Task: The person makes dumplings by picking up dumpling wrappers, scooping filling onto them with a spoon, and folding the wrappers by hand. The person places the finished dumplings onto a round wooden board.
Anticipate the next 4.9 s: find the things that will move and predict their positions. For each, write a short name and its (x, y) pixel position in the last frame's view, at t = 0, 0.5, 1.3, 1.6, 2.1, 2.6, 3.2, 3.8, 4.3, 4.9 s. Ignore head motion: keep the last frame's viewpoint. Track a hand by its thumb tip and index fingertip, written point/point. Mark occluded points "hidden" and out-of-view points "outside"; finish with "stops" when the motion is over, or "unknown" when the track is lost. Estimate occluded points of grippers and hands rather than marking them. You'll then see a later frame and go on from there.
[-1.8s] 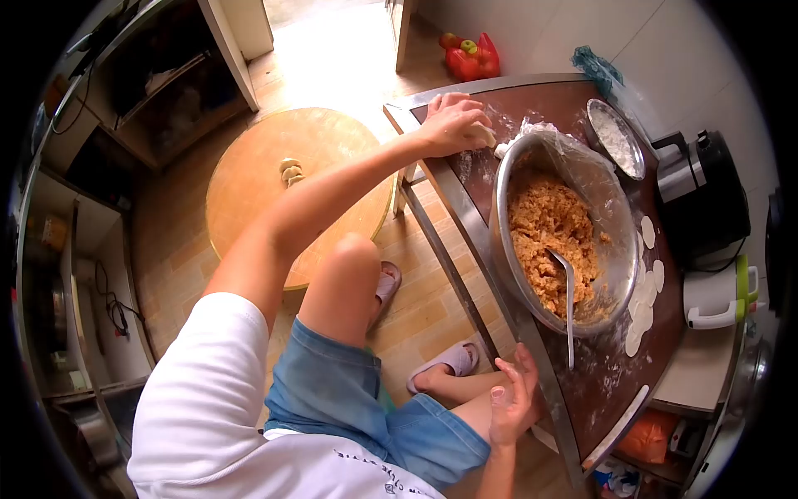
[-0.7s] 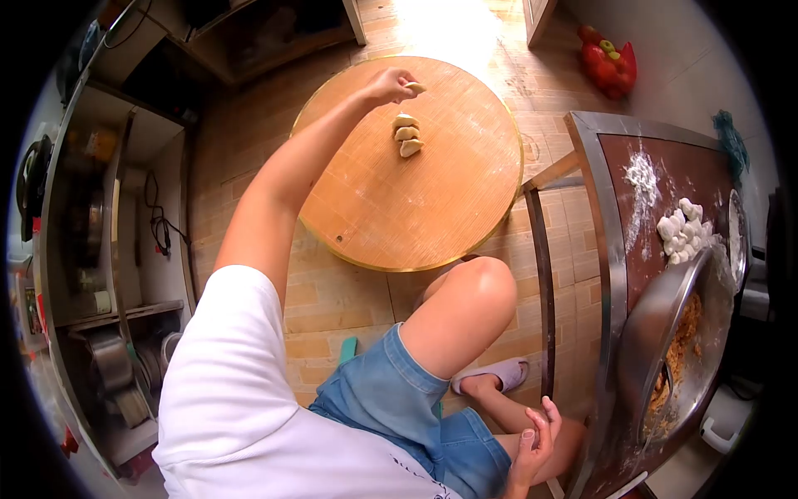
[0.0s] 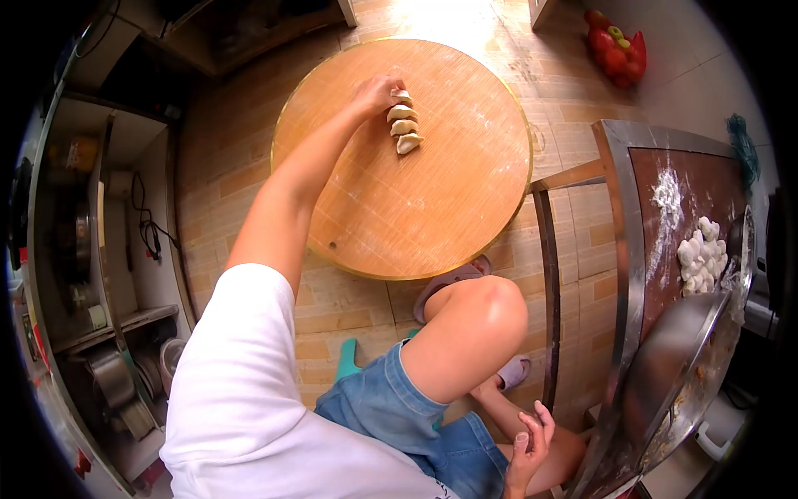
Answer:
round dumpling wrapper: (658, 449) (658, 449) (658, 449) (657, 440) (660, 441) (628, 442) (638, 454) (633, 443) (620, 461) (544, 483)
left hand: (403, 101)/(403, 91) (419, 39)/(419, 26) (673, 378)/(668, 374) (555, 444)/(560, 441) (551, 469)/(556, 468) outside outside outside outside (558, 488)/(564, 476)
right hand: (522, 432)/(520, 418) (520, 440)/(522, 426) (660, 459)/(660, 460) (656, 440)/(654, 448) (671, 437)/(666, 439) (638, 446)/(647, 439) (640, 461)/(646, 453) (640, 445)/(644, 441) (628, 459)/(631, 456) outside

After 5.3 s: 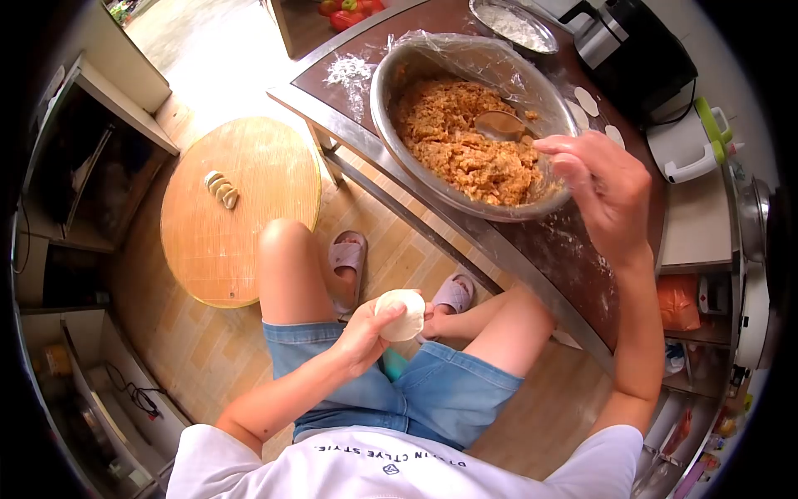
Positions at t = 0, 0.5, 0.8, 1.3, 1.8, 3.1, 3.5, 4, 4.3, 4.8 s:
round dumpling wrapper: (400, 314) (414, 306) (418, 303) (410, 262) (418, 285) (409, 290) (409, 298) (408, 286) stops
metal spoon: (526, 135) (439, 136) (444, 143) (535, 170) (460, 312) (484, 297) (482, 284) (474, 311) (467, 309) (483, 308)
left hand: (408, 304)/(419, 297) (411, 285)/(435, 289) (412, 279)/(436, 282) (378, 245)/(423, 223) (383, 273)/(437, 255) (373, 274)/(420, 262) (370, 273)/(425, 266) (369, 272)/(419, 258) (365, 272)/(419, 260) (359, 261)/(424, 267)
right hand: (554, 162)/(550, 141) (466, 162)/(462, 141) (472, 170)/(468, 152) (625, 159)/(574, 157) (484, 391)/(480, 361) (520, 434)/(520, 372) (554, 378)/(533, 323) (508, 428)/(510, 379) (484, 425)/(489, 384) (517, 415)/(513, 381)

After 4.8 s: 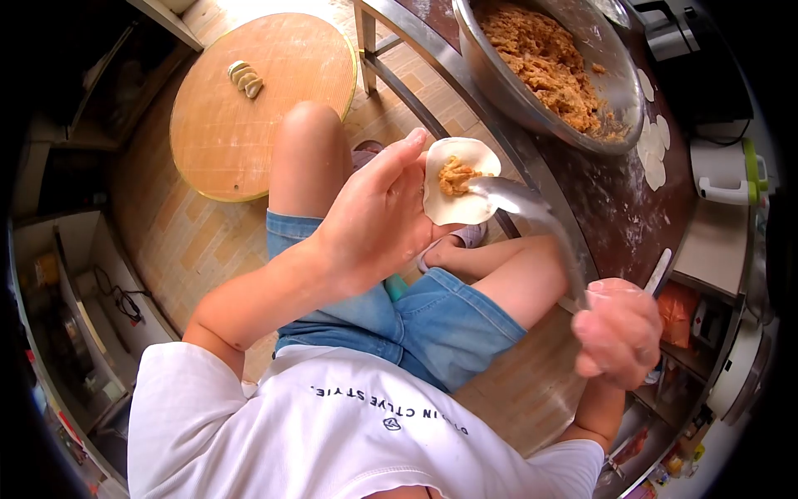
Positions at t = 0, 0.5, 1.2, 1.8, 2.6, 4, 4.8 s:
round dumpling wrapper: (461, 181) (469, 180) (483, 159) (507, 147) (520, 134) (492, 173) (524, 141)
metal spoon: (550, 220) (553, 191) (603, 100) (633, 117) (629, 125) (611, 110) (636, 115)
left hand: (419, 131)/(486, 161) (437, 132)/(491, 151) (461, 127)/(493, 148) (472, 106)/(516, 132) (487, 97)/(534, 108) (457, 124)/(515, 154) (495, 95)/(542, 118)
right hand: (579, 351)/(580, 308) (643, 259)/(605, 229) (645, 147)/(630, 133) (715, 152)/(678, 133) (699, 175)/(661, 155) (613, 177)/(629, 159) (664, 190)/(658, 176)

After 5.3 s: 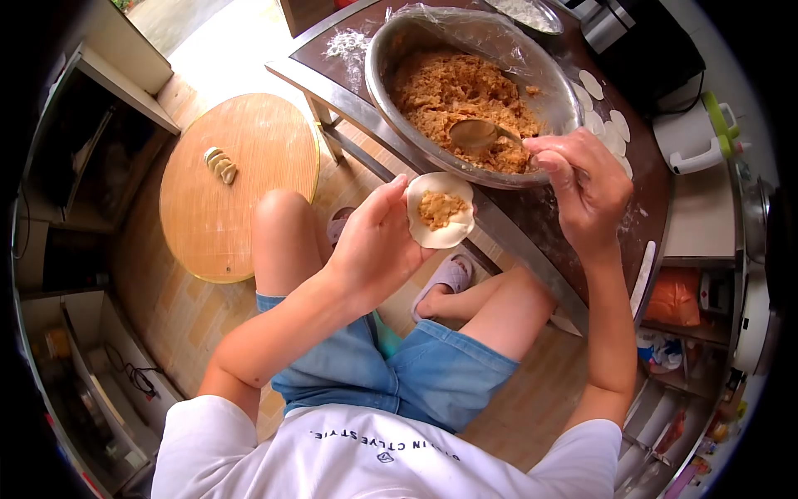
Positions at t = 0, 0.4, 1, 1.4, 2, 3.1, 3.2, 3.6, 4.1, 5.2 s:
round dumpling wrapper: (440, 210) (426, 204) (430, 206) (441, 202) (450, 204) (453, 201) (451, 200) (437, 212) (421, 231) (434, 222)
metal spoon: (505, 135) (480, 129) (520, 151) (534, 146) (547, 161) (533, 175) (536, 196) (507, 237) (554, 174) (521, 246)
left hand: (403, 177)/(451, 180) (387, 175)/(436, 176) (389, 171)/(439, 174) (401, 165)/(455, 169) (413, 168)/(463, 172) (415, 159)/(469, 167) (415, 159)/(470, 166) (396, 173)/(457, 181) (378, 192)/(444, 203) (389, 184)/(454, 196)
right hand: (537, 156)/(541, 151) (501, 152)/(508, 148) (573, 148)/(552, 155) (609, 154)/(574, 149) (625, 184)/(594, 175) (587, 222)/(577, 211) (593, 282)/(585, 253) (542, 359)/(545, 314) (608, 268)/(601, 235) (567, 369)/(557, 315)

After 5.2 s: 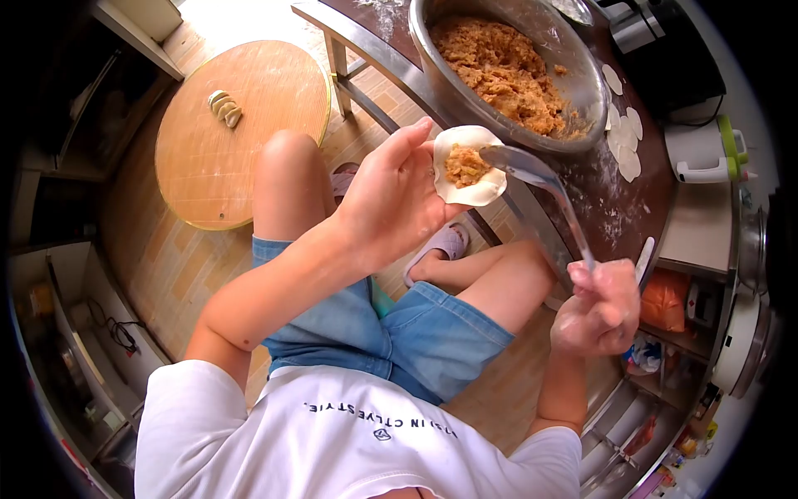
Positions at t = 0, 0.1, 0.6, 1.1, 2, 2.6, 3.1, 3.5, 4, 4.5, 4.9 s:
round dumpling wrapper: (469, 166) (471, 169) (462, 187) (479, 271) (482, 290) (483, 315) (483, 283) (484, 282) (484, 285) (482, 294) (481, 286)
metal spoon: (561, 197) (556, 194) (549, 108) (557, 149) stops
left hand: (430, 120)/(490, 144) (431, 122)/(494, 147) (415, 134)/(490, 161) (439, 260)/(510, 239) (470, 318)/(484, 240) (474, 304)/(499, 276) (460, 289)/(486, 246) (450, 276)/(495, 254) (462, 283)/(500, 265) (462, 296)/(498, 258) (462, 293)/(486, 242)
right hand: (600, 324)/(587, 272) (624, 293)/(599, 250) (544, 171)/(572, 125) (482, 300)/(501, 302) (489, 331)/(552, 290) (497, 318)/(530, 278) (497, 287)/(523, 268) (506, 288)/(525, 278) (501, 292)/(528, 287) (506, 292)/(531, 285) (500, 293)/(543, 273)

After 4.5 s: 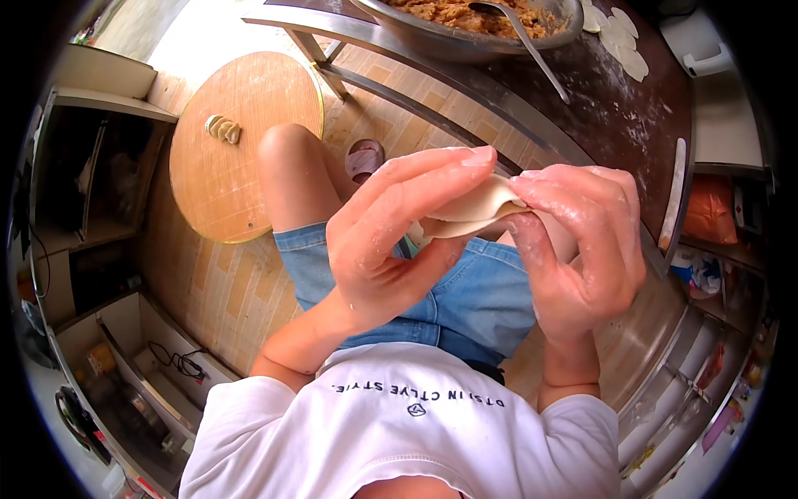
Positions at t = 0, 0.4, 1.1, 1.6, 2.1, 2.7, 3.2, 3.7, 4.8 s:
round dumpling wrapper: (476, 210) (476, 202) (470, 216) (473, 213) (487, 227) (489, 238) (488, 233) (488, 233) (470, 232)
left hand: (463, 222)/(475, 159) (459, 217)/(463, 149) (485, 248)/(444, 110) (487, 245)/(475, 142) (470, 246)/(461, 141) (459, 238)/(502, 186) (456, 241)/(464, 174) (467, 236)/(464, 121) (449, 216)/(501, 173)
right hand: (506, 201)/(530, 183) (497, 204)/(541, 166) (513, 222)/(543, 207) (475, 247)/(531, 199) (486, 255)/(537, 216) (472, 262)/(527, 226) (466, 277)/(515, 216) (448, 272)/(477, 207) (495, 274)/(484, 181)

